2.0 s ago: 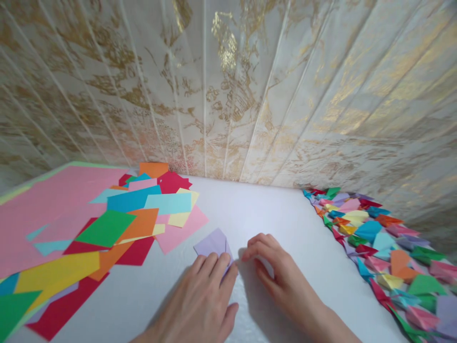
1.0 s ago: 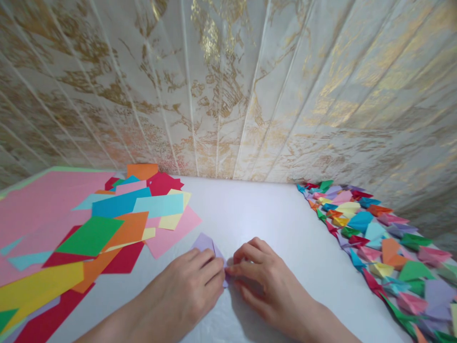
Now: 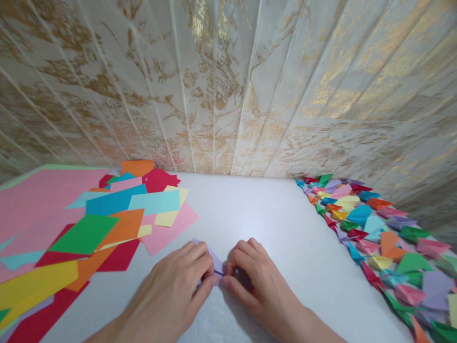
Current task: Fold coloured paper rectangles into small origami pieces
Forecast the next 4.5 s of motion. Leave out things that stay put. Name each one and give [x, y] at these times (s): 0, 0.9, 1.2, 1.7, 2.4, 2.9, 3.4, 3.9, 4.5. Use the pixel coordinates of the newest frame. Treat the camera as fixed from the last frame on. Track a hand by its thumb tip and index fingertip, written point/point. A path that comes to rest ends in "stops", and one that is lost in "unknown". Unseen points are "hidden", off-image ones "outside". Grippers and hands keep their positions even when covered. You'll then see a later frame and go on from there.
lavender origami paper: [213, 264] [215, 267] [217, 266] [217, 267] [216, 274] [217, 274] [206, 265] [220, 262] [233, 260]
left hand: [210, 269]/[210, 284] [210, 266]/[210, 280] [211, 266]/[212, 278] [210, 268]/[212, 279] [212, 269]/[220, 278] [212, 269]/[220, 275] [192, 273]/[202, 268] [220, 286]/[224, 288] [231, 281]/[235, 286]
right hand: [228, 279]/[227, 280] [226, 279]/[224, 279] [226, 278]/[224, 278] [236, 274]/[226, 282] [233, 281]/[230, 284] [243, 277]/[229, 278] [228, 278]/[218, 270] [253, 285]/[230, 287] [239, 291]/[239, 274]

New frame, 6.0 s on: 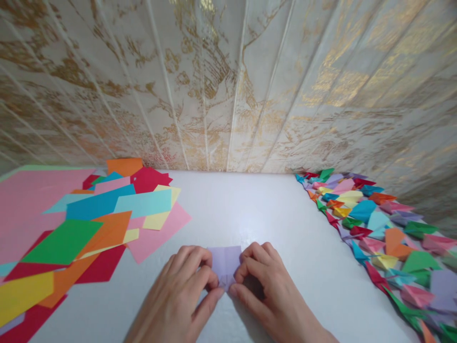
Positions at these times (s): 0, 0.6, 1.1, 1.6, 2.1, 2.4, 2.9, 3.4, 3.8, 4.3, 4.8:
lavender origami paper: [225, 265] [226, 266] [224, 269] [226, 265] [217, 267] [217, 268] [219, 265] [228, 266] [221, 277] [220, 267] [218, 272]
left hand: [213, 284]/[213, 295] [214, 277]/[216, 280] [213, 279]/[219, 273] [217, 280]/[226, 276] [199, 307]/[227, 296] [202, 308]/[226, 297] [207, 307]/[233, 295] [214, 307]/[235, 296] [216, 299]/[230, 286] [225, 295]/[223, 303] [210, 290]/[211, 307]
right hand: [236, 284]/[236, 290] [240, 282]/[236, 276] [246, 296]/[226, 278] [236, 286]/[227, 284] [233, 276]/[231, 283] [237, 273]/[230, 277] [234, 271]/[232, 276] [257, 263]/[241, 251] [241, 281]/[231, 282] [233, 302]/[225, 299] [229, 292]/[229, 297]

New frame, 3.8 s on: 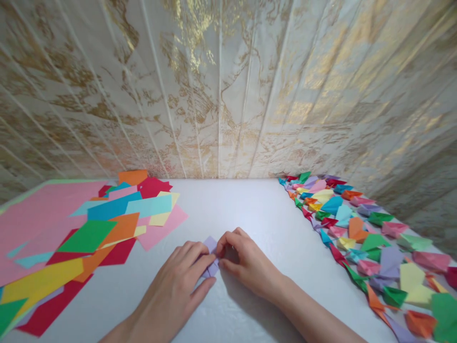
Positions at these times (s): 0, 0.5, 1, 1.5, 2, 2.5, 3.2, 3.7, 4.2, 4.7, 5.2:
lavender origami paper: [211, 256] [210, 249] [209, 254] [207, 253] [206, 256] [202, 260] [207, 251] [217, 253] stops
left hand: [207, 274]/[218, 263] [214, 267]/[212, 275] [203, 268]/[203, 277] [203, 263]/[203, 272] [204, 263]/[204, 265] [180, 278]/[203, 262] [190, 285]/[211, 268] [199, 279]/[221, 263] [188, 293]/[218, 280] [192, 290]/[218, 277] [192, 290]/[218, 279]
right hand: [227, 260]/[218, 258] [221, 276]/[215, 273] [218, 270]/[218, 271] [218, 265]/[217, 265] [219, 264]/[212, 260] [222, 264]/[212, 258] [220, 262]/[208, 255] [226, 255]/[225, 255] [225, 257]/[224, 260] [225, 254]/[225, 262] [226, 258]/[223, 259]

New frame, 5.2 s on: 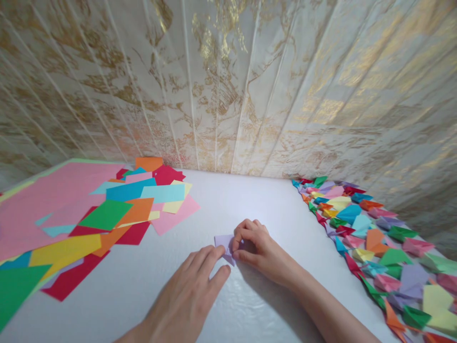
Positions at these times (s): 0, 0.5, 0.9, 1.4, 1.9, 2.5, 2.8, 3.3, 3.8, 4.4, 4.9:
left hand: [202, 279]/[228, 272] [202, 279]/[228, 271] [203, 278]/[227, 271] [202, 279]/[228, 272] [204, 277]/[233, 262] [201, 279]/[231, 261] [198, 279]/[230, 266] [198, 276]/[231, 261] [198, 275]/[231, 260] [208, 271]/[229, 263] [220, 258]/[227, 254]
right hand: [236, 253]/[234, 254] [238, 260]/[234, 260] [235, 259]/[236, 260] [235, 258]/[233, 255] [231, 252]/[231, 257] [238, 252]/[231, 257] [243, 254]/[231, 259] [241, 255]/[231, 251] [235, 249]/[231, 251] [243, 256]/[232, 260] [250, 246]/[238, 240]

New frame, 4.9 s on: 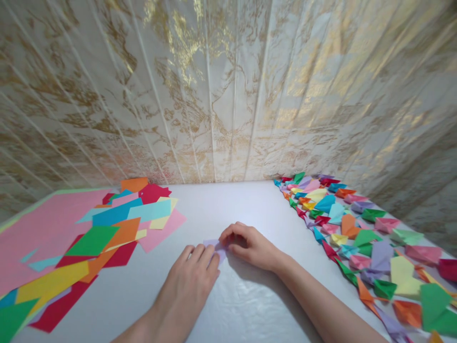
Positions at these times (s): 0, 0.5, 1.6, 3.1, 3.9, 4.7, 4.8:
lavender origami paper: [215, 250] [220, 250] [225, 245] [222, 248] [216, 243] [222, 246] [221, 247]
left hand: [206, 266]/[214, 261] [211, 255]/[216, 264] [220, 243]/[221, 249] [219, 244]/[216, 260] [214, 239]/[211, 256] [216, 245]/[210, 262] [216, 245]/[210, 261]
right hand: [234, 250]/[220, 246] [226, 268]/[216, 254] [221, 244]/[217, 243] [215, 237]/[222, 246] [216, 245]/[215, 252] stops

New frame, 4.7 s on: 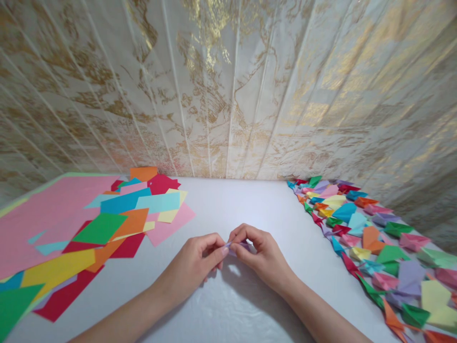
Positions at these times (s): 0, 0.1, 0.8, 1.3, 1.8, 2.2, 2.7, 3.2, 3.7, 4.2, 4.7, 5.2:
lavender origami paper: [236, 248] [235, 249] [235, 249] [236, 250] [228, 242] [233, 245] [234, 244] [233, 242] [235, 242] [234, 244] [235, 241] [234, 248]
left hand: [230, 247]/[222, 264] [230, 246]/[222, 263] [228, 244]/[222, 265] [227, 246]/[222, 266] [217, 234]/[211, 253] [225, 242]/[222, 258] [224, 244]/[223, 245] [223, 244]/[224, 246] [222, 242]/[224, 247] [222, 244]/[223, 253] [224, 244]/[219, 255] [228, 251]/[224, 262]
right hand: [231, 245]/[234, 253] [231, 246]/[234, 253] [230, 244]/[240, 249] [222, 250]/[232, 255] [241, 230]/[240, 224] [222, 253]/[227, 246] [226, 250]/[228, 242] [229, 244]/[225, 241] [229, 240]/[227, 241] [229, 242]/[225, 245] [246, 224]/[249, 232] [225, 246]/[230, 256]

